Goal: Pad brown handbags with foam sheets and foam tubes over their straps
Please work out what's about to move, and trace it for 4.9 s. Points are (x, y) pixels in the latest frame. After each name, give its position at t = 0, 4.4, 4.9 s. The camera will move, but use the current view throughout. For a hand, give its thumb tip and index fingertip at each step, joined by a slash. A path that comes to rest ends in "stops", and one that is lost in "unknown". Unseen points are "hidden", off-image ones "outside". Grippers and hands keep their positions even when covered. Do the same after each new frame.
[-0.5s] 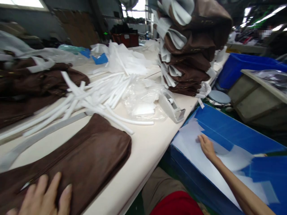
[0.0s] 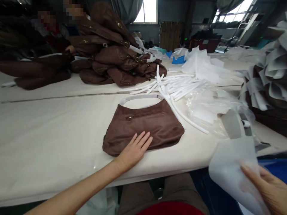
brown handbag: (143, 128) hidden (139, 139)
thin translucent foam strip: (235, 170) (136, 125) (136, 125)

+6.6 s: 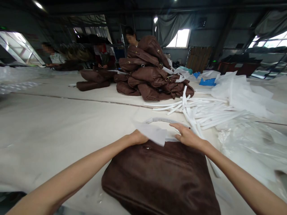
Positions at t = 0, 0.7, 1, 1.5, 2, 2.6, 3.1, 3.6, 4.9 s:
brown handbag: (159, 176) (156, 170) (163, 172) (165, 172) (166, 126) (164, 124) (172, 173) (169, 167) (169, 167)
thin translucent foam strip: (174, 132) (175, 110) (181, 117) (181, 117) (177, 173) (174, 200) outside outside outside
right hand: (177, 136)/(169, 127) (178, 131)/(179, 132) (198, 148)/(196, 145) (217, 195)/(209, 183) (183, 190)/(184, 192) (182, 196)/(181, 179) (152, 193)/(149, 178) outside (188, 183)/(180, 166)

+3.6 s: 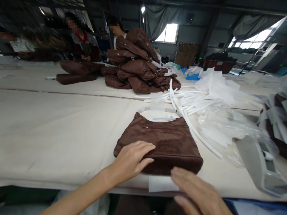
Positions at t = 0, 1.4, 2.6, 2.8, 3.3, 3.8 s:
thin translucent foam strip: (161, 183) (161, 183) (153, 112) (157, 142) stops
left hand: (151, 160)/(155, 150) (155, 161)/(165, 150) (149, 145)/(144, 129) (151, 150)/(151, 136) (155, 165)/(163, 149) (153, 160)/(161, 148)
right hand: (178, 201)/(168, 182) (173, 151)/(167, 140) (161, 119)/(161, 117) (158, 157)/(155, 149) (215, 179)/(206, 174) (205, 148)/(199, 145)

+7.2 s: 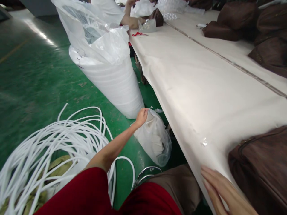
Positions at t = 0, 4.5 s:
small plastic bag of foam sheets: (153, 137) (160, 168)
left hand: (148, 110)/(149, 110) (140, 114)/(148, 99)
right hand: (208, 189)/(200, 173) (154, 121)/(150, 122)

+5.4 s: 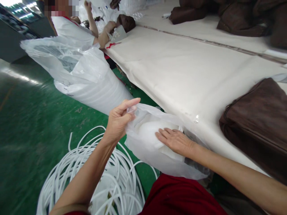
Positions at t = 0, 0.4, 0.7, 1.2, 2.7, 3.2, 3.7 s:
small plastic bag of foam sheets: (159, 143) (159, 143) (157, 143) (153, 141) (151, 133) stops
rounded white foam piece: hidden hidden hidden hidden (140, 112) (75, 47) (67, 57)
left hand: (136, 116)/(137, 102) (142, 118)/(143, 104) (143, 121)/(144, 107) (127, 117)/(132, 110) (119, 116)/(121, 110) (59, 57)/(51, 51) (40, 37)/(36, 34)
right hand: (168, 137)/(158, 133) (180, 150)/(159, 143) (171, 140)/(158, 137) (160, 122)/(156, 119) unknown

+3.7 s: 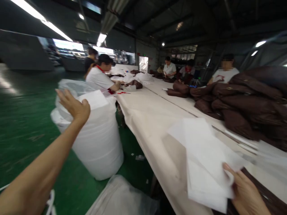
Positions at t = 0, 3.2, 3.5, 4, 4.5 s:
stack of rectangular foam sheets: (204, 158) (202, 135) (196, 136) (185, 137) (183, 143)
left hand: (101, 95)/(96, 91) (203, 148)/(195, 136) unknown

